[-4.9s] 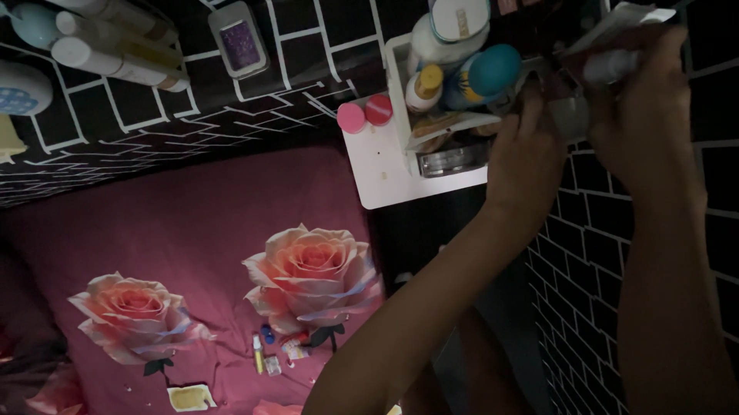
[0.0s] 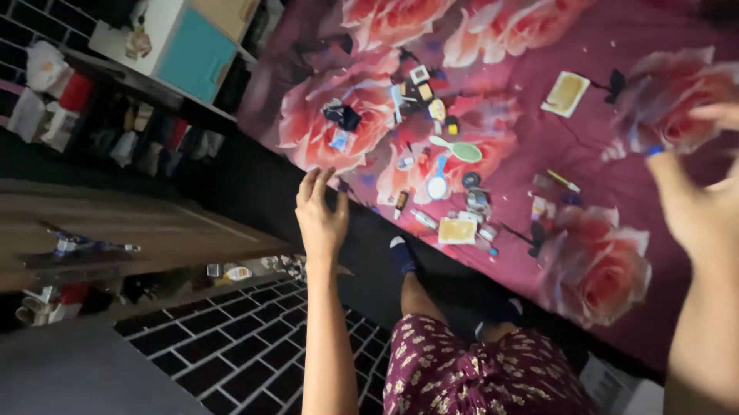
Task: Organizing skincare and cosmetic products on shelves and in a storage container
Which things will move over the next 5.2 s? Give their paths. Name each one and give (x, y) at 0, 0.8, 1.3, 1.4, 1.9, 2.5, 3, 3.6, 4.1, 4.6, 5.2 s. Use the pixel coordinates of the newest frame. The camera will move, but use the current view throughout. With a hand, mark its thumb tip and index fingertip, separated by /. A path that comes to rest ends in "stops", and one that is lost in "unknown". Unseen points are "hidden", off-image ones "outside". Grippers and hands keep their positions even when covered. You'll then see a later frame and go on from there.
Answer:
frosted small plastic bottle: (468, 217) (468, 217) (468, 217) (468, 217) (468, 217) (468, 217) (468, 217) (480, 213) (476, 211) (419, 185) (423, 185)
left hand: (339, 195)/(331, 170) (181, 131)/(177, 114) (140, 62)/(139, 47) (135, 47)/(134, 32) (182, 21)/(185, 8) (284, 56)/(295, 50) (380, 126)/(391, 125) (435, 173)/(445, 173) (448, 183)/(457, 184) (408, 189)/(420, 184) (407, 191)/(426, 187)
right hand: (620, 130)/(664, 112) (367, 37)/(362, 8) (347, 12)/outside (346, 13)/outside (361, 60)/(377, 41) (324, 182)/(338, 184) (404, 218)/(415, 223) (464, 214)/(460, 220) (461, 201)/(457, 209) (422, 207)/(431, 214) (405, 228)/(412, 239)

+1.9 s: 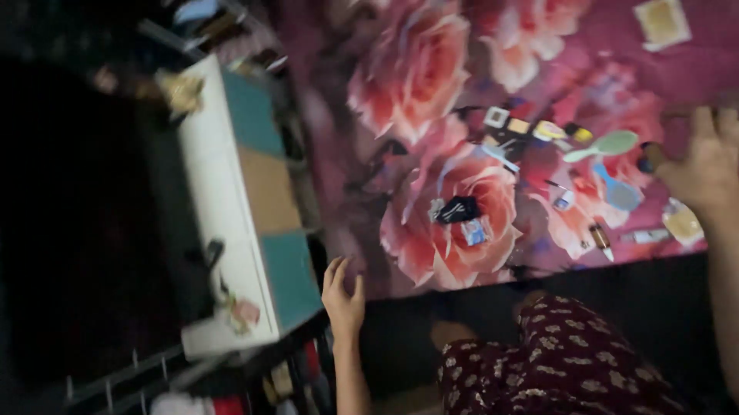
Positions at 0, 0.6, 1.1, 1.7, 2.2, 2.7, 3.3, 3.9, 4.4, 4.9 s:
frosted small plastic bottle: (693, 194) (693, 194) (693, 194) (692, 183) (681, 184) (639, 210) outside outside hidden hidden
clear bottle with dark label mark: (644, 236) (644, 236) (644, 236) (644, 236) (644, 236) (644, 236) outside hidden hidden hidden
left hand: (357, 274)/(350, 258) (466, 214)/(479, 199) (572, 192)/(579, 182) (611, 186)/(620, 178) (648, 185)/(662, 177) (622, 223)/(624, 208) (717, 231)/(722, 209) outside outside outside
right hand: (650, 148)/(672, 114) (692, 309)/(722, 297) (701, 258)/(718, 252) (671, 198)/(671, 206) (650, 189)/(647, 198) (650, 228)/(661, 226) outside outside unknown

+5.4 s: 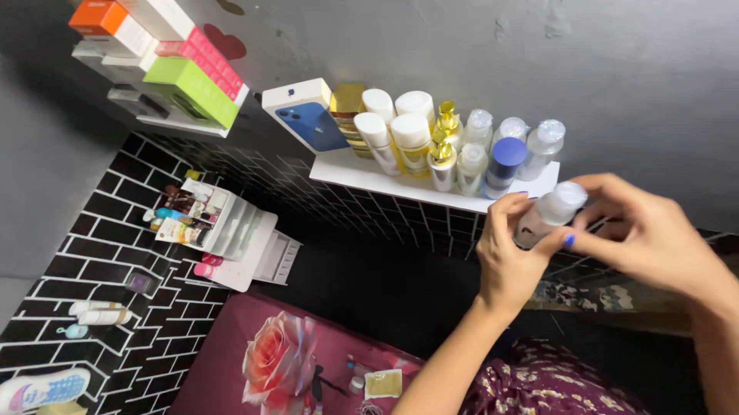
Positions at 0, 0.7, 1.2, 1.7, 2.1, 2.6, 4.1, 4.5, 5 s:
frosted small plastic bottle: (548, 214) (543, 179) (541, 174) (541, 174) (541, 174) (546, 172) (512, 172) (512, 172) hidden
blue-capped bottle: (503, 166) (503, 166) (503, 166) (503, 166) (503, 166) (512, 165) (558, 169) (547, 174) hidden
left hand: (568, 231)/(524, 200) (524, 215)/(517, 209) (523, 205)/(521, 205) (521, 208)/(519, 206) (503, 203)/(492, 198) (524, 178)/(495, 152) (568, 186)/(544, 154) (545, 215)/(519, 190) (448, 380)/(412, 388)
right hand: (564, 234)/(567, 195) (547, 191)/(562, 165) (540, 195)/(571, 170) (536, 198)/(566, 157) (536, 202)/(572, 162) (537, 201)/(560, 181) (541, 205)/(569, 180) (544, 211)/(573, 189) (488, 352)/(491, 328)

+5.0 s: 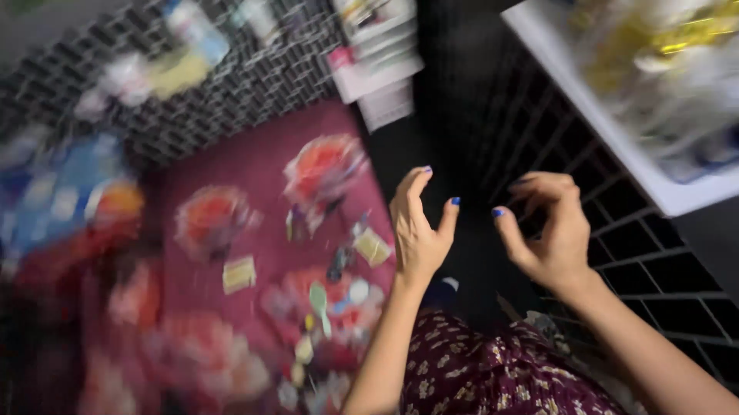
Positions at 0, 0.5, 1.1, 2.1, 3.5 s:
dark drawstring pouch: hidden hidden outside outside (392, 358)
small blue and clear packet: hidden outside outside outside (403, 410)
stick broom: hidden (517, 315) (517, 315) (517, 315) (542, 310)
left hand: (454, 198)/(429, 174) outside outside outside (435, 357)/(429, 343)
right hand: (503, 207)/(527, 190) outside/(385, 398) outside outside (538, 331)/(548, 327)

